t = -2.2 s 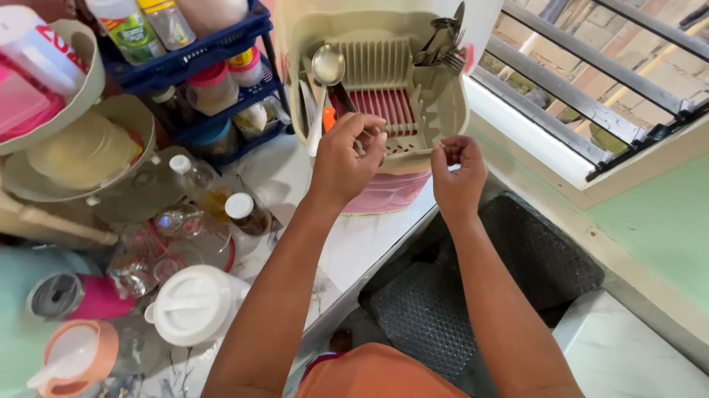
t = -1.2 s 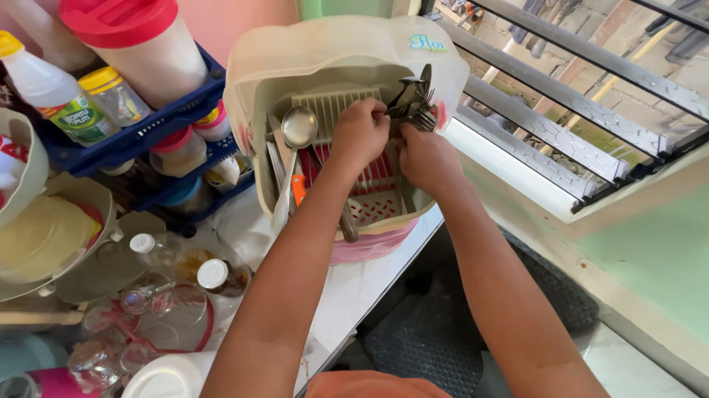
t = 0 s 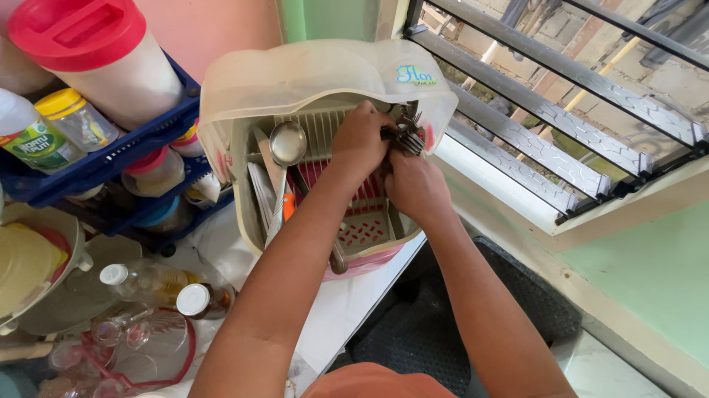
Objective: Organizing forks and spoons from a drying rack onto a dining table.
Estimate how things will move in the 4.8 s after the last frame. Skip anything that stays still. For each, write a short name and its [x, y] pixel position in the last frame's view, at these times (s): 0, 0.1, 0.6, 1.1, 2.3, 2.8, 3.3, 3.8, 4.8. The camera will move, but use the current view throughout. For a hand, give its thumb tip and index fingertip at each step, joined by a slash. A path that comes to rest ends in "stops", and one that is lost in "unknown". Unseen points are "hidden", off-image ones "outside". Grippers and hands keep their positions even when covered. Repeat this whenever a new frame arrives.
silver fork: hidden hidden hidden hidden [358, 172] [356, 201] [414, 291] [407, 359] outside
left hand: [388, 141]/[393, 130] [389, 141]/[395, 130] [378, 137]/[391, 130] [381, 136]/[382, 127] [348, 166]/[344, 165] [348, 193]/[348, 193] [420, 304]/[422, 297] [401, 388]/outside outside
right hand: [393, 175]/[396, 165] [393, 175]/[396, 167] [393, 173]/[396, 168] [391, 174]/[395, 169] [388, 186]/[395, 179] [406, 226]/[420, 210] [442, 315]/[435, 317] outside outside

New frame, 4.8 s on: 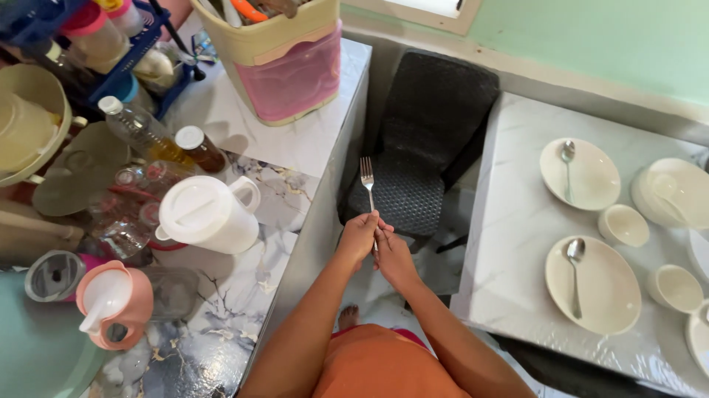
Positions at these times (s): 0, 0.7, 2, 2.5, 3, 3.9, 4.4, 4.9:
silver fork: [370, 197] [429, 290] outside outside outside outside outside outside
left hand: [374, 212]/[383, 228] [431, 306]/[435, 326] outside outside outside outside outside outside
right hand: [377, 231]/[370, 246] [431, 329]/[419, 340] outside outside outside outside outside outside

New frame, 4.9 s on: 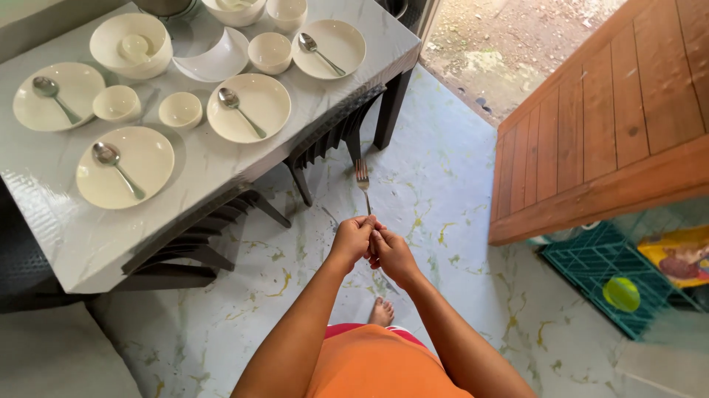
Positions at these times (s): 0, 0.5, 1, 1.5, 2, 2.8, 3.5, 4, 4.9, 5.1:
silver fork: [367, 197] [401, 172] [416, 108] [411, 70] [422, 46] [411, 24] outside outside outside outside
left hand: [374, 216]/[382, 231] [408, 188]/[417, 202] [422, 122]/[429, 136] [419, 81]/[426, 93] [433, 56]/[442, 66] [420, 32]/[431, 41] [395, 4]/[406, 13] outside [347, 3]/[350, 7] [343, 6]/[345, 15]
right hand: [375, 230]/[372, 249] [408, 204]/[403, 220] [421, 139]/[416, 153] [419, 97]/[415, 111] [436, 68]/[434, 82] [428, 42]/[427, 56] [403, 11]/[404, 26] outside/[405, 11] [353, 6]/[355, 11] [353, 6]/[354, 11]

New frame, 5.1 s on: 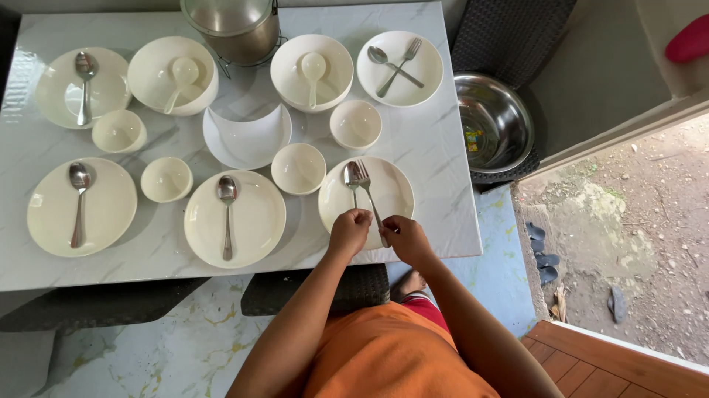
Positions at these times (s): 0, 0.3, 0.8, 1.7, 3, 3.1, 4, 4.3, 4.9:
silver fork: [372, 202] [363, 199] [373, 186] [364, 180] [376, 178] stops
silver spoon: [354, 197] [359, 197] [356, 200] [368, 190] stops
left hand: [371, 214]/[371, 220] [373, 208]/[372, 212] [356, 212]/[354, 209] [369, 196]/[365, 198] [368, 199]/[366, 197] [367, 200]/[365, 197] stops
right hand: [382, 229]/[383, 229] [374, 227]/[375, 226] [383, 214]/[384, 215] [388, 206]/[391, 202] [389, 209]/[393, 206] stops

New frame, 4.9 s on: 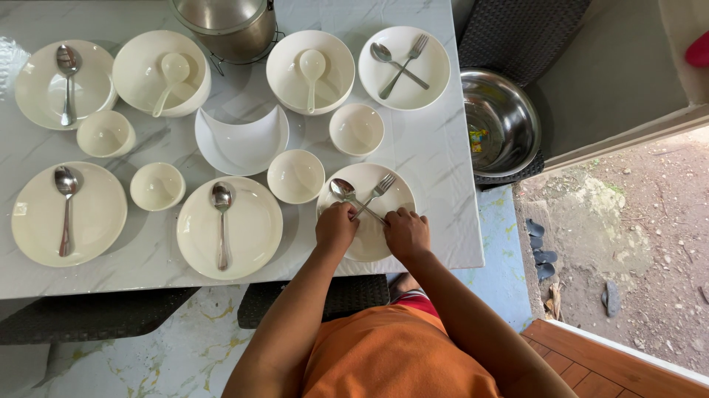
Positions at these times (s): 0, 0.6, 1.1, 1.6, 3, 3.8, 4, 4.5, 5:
silver fork: [369, 199] [367, 205] [363, 209] [319, 207] [319, 207] [319, 207] [319, 207] hidden hidden
silver spoon: [362, 205] [360, 204] [361, 201] [330, 97] [330, 97] [330, 97] [330, 97] [330, 97] hidden
left hand: [356, 221]/[354, 215] [352, 225]/[348, 215] [353, 232]/[349, 224] [347, 245]/[344, 240] [203, 369]/[189, 356] outside outside outside outside
right hand: [386, 227]/[388, 223] [385, 234]/[387, 225] [381, 241]/[387, 231] [374, 253]/[382, 242] [271, 320]/[278, 312] outside outside outside outside

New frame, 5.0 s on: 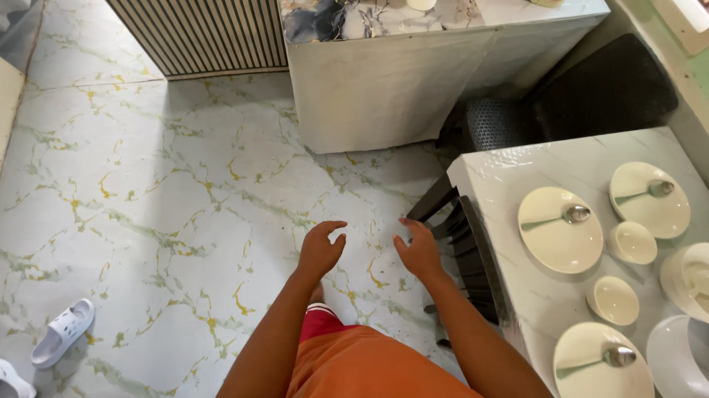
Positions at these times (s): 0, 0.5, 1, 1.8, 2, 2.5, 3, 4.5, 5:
left hand: [342, 236]/[344, 224] [320, 165]/[323, 158] [359, 101]/[364, 96] [391, 55]/[394, 54] [400, 36]/[404, 34] outside outside outside outside
right hand: [395, 236]/[401, 220] [375, 167]/[389, 152] [392, 138]/[406, 127] [435, 58]/[450, 49] [436, 49]/[451, 41] [451, 25]/[462, 23] outside outside outside

